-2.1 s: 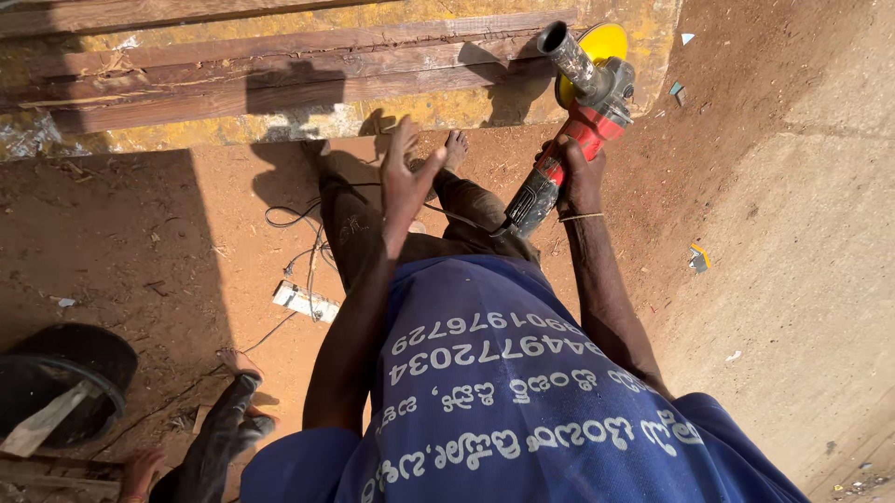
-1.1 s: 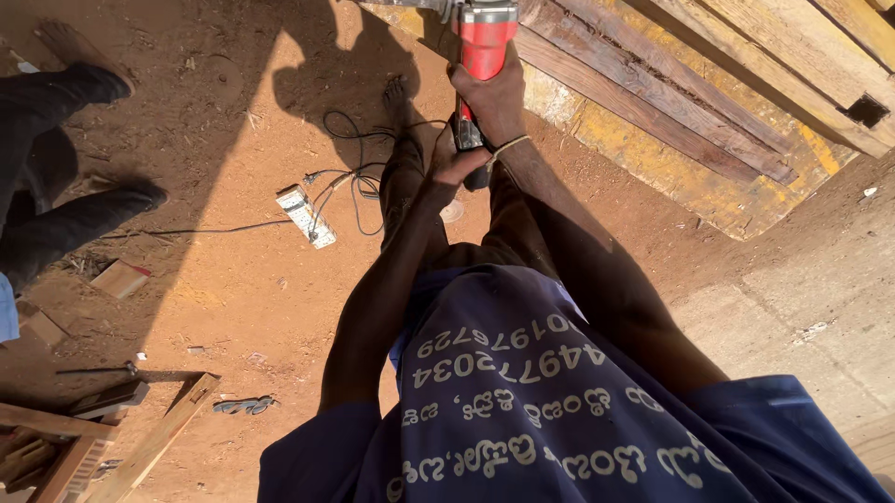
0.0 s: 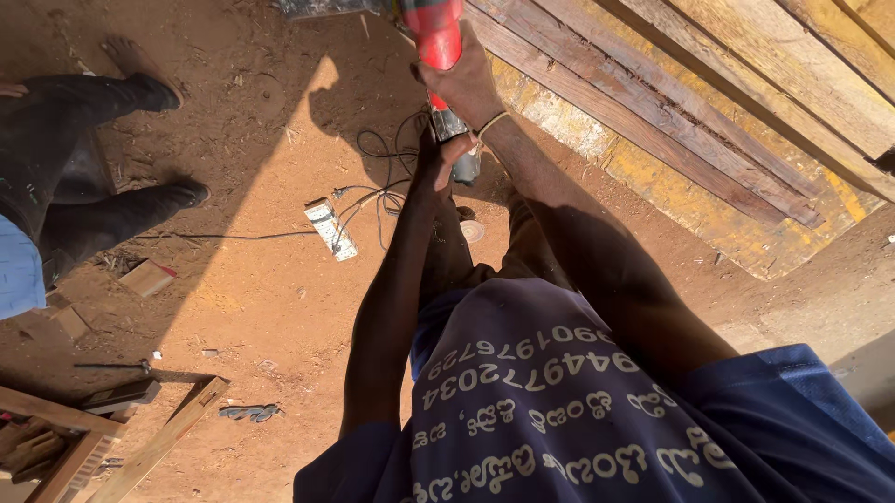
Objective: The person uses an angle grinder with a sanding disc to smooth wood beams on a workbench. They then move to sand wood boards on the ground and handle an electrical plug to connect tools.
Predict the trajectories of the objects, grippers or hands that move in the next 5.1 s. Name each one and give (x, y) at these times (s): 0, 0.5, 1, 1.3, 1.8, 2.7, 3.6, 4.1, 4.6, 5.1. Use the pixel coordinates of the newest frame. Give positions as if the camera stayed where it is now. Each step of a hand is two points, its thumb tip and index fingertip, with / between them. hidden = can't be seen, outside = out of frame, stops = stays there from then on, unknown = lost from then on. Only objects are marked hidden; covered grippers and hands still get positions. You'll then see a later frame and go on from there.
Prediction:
red angle grinder with yellow disc: (436, 28) (512, 61) (549, 99) (471, 50) (543, 114) (430, 27) (576, 125) (570, 120) (620, 164) (481, 41)
left hand: (465, 138)/(457, 111) (517, 181)/(509, 157) (544, 201)/(534, 173) (493, 162)/(482, 136) (539, 213)/(529, 179) (462, 139)/(457, 120) (554, 212)/(549, 191) (540, 206)/(539, 179) (577, 246)/(573, 208) (477, 145)/(473, 120)
right hand: (418, 66)/(441, 33) (481, 89)/(501, 58) (516, 128)/(534, 108) (445, 82)/(468, 50) (512, 142)/(528, 114) (406, 51)/(432, 33) (557, 150)/(583, 124) (541, 136)/(565, 112) (591, 171)/(610, 158) (451, 63)/(476, 32)

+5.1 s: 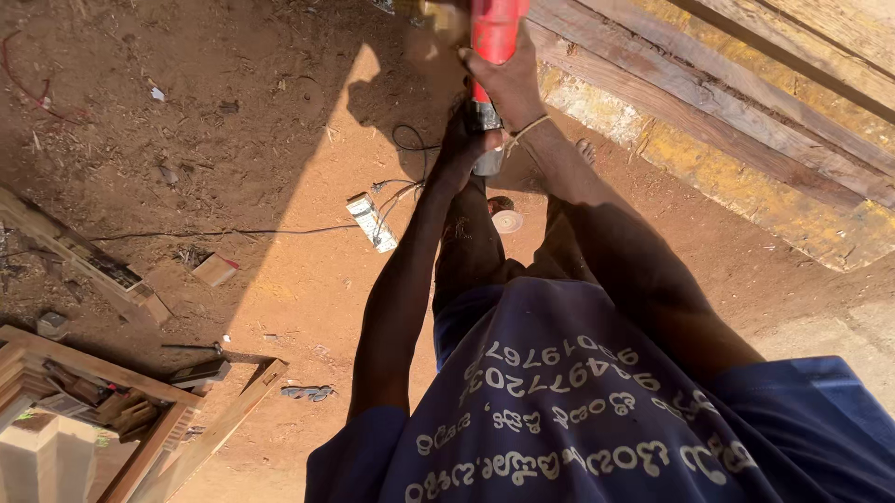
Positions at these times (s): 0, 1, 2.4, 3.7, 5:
red angle grinder with yellow disc: (495, 28) (499, 79) (681, 160) (735, 171) (804, 238)
left hand: (496, 136)/(492, 110) (521, 188)/(524, 176) (621, 232)/(621, 216) (674, 248)/(673, 223) (735, 294)/(734, 272)
right hand: (464, 55)/(489, 19) (475, 116)/(488, 78) (657, 172)/(682, 155) (719, 188)/(740, 169) (787, 238)/(783, 232)

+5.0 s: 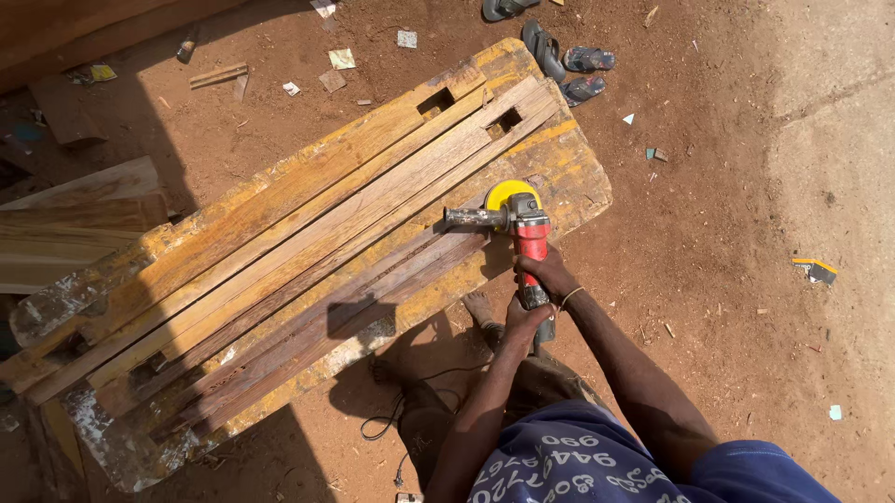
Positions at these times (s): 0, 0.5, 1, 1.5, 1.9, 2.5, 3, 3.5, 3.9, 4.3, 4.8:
red angle grinder with yellow disc: (530, 243) (367, 339) (505, 259) (443, 275) (277, 400) (366, 346) (304, 373) (262, 389) (302, 378) (279, 404) (255, 440)
left hand: (555, 308)/(545, 294) (427, 369)/(412, 351) (537, 326)/(525, 312) (480, 340)/(466, 323) (357, 422)/(350, 416) (404, 400)/(400, 382) (355, 424)/(351, 409) (325, 430)/(321, 415) (365, 423)/(356, 405) (342, 443)/(338, 426) (334, 455)/(322, 447)
right hand: (517, 260)/(521, 253) (360, 371)/(360, 333) (492, 283)/(497, 262) (425, 303)/(429, 289) (273, 434)/(270, 398) (345, 378)/(360, 344) (291, 406)/(297, 380) (248, 428)/(252, 399) (290, 417)/(292, 392) (264, 444)/(267, 420) (249, 477)/(254, 442)

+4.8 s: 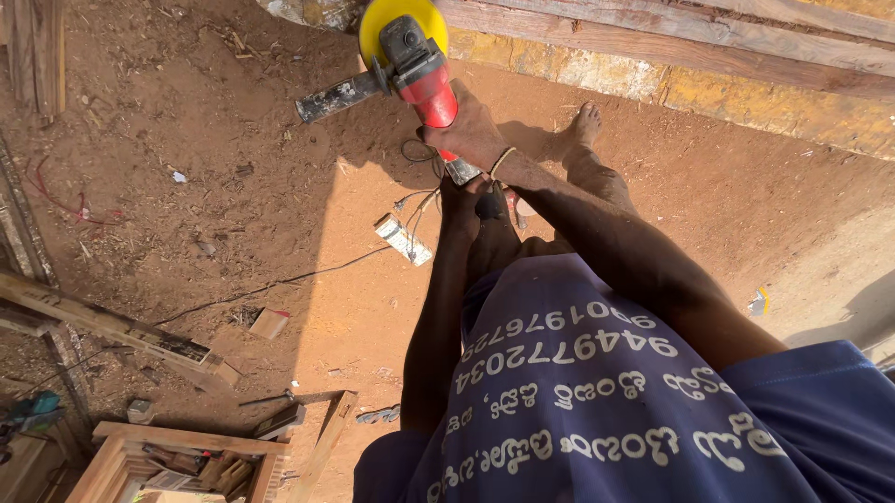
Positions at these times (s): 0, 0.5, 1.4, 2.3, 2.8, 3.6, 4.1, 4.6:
red angle grinder with yellow disc: (431, 98) (634, 141) (784, 161) (689, 144) (893, 179) (784, 120) (426, 98) (471, 158)
left hand: (487, 176)/(473, 158) (649, 220)/(641, 198) (752, 242)/(747, 222) (694, 226)/(686, 203) (806, 232)/(801, 193) (711, 104)/(732, 87) (342, 126)/(339, 99) (478, 242)/(439, 214)
right hand: (423, 134)/(437, 101) (618, 170)/(625, 139) (765, 182)/(768, 167) (688, 175)/(696, 144) (890, 179)/(869, 168) (807, 109)/(777, 92) (427, 85)/(406, 87) (465, 176)/(449, 151)

